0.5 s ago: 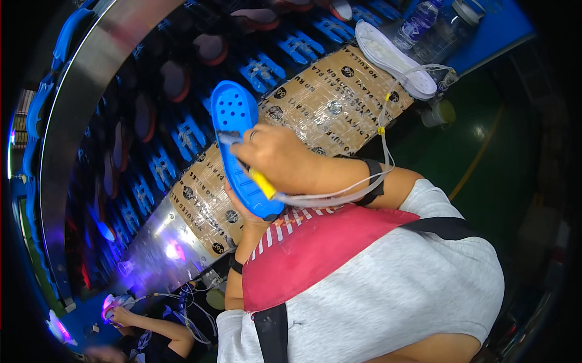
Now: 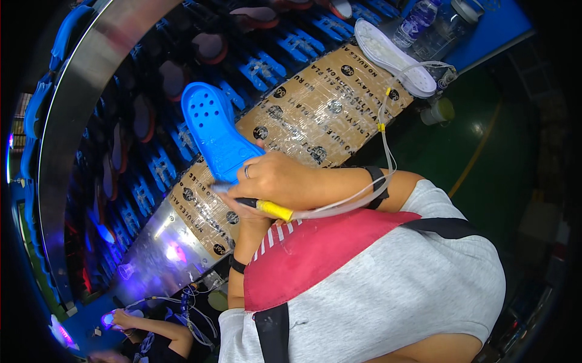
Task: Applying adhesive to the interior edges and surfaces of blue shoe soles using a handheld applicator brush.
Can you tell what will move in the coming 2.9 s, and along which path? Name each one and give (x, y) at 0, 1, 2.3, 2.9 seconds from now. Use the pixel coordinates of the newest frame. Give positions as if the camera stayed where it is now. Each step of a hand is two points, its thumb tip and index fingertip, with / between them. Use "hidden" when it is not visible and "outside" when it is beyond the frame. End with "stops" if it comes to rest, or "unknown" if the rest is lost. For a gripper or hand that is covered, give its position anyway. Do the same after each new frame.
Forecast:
blue shoe sole: (224, 147) (183, 143) (255, 155) (242, 168)
glue brush with yellow-taped handle: (257, 204) (283, 191) (299, 213) (296, 212)
left hand: (209, 186)/(235, 150) (179, 188)/(194, 138) (210, 152)/(235, 149) (205, 164)/(229, 160)
right hand: (251, 199)/(236, 192) (269, 208)/(249, 194) (289, 221)/(273, 226) (290, 218)/(274, 217)

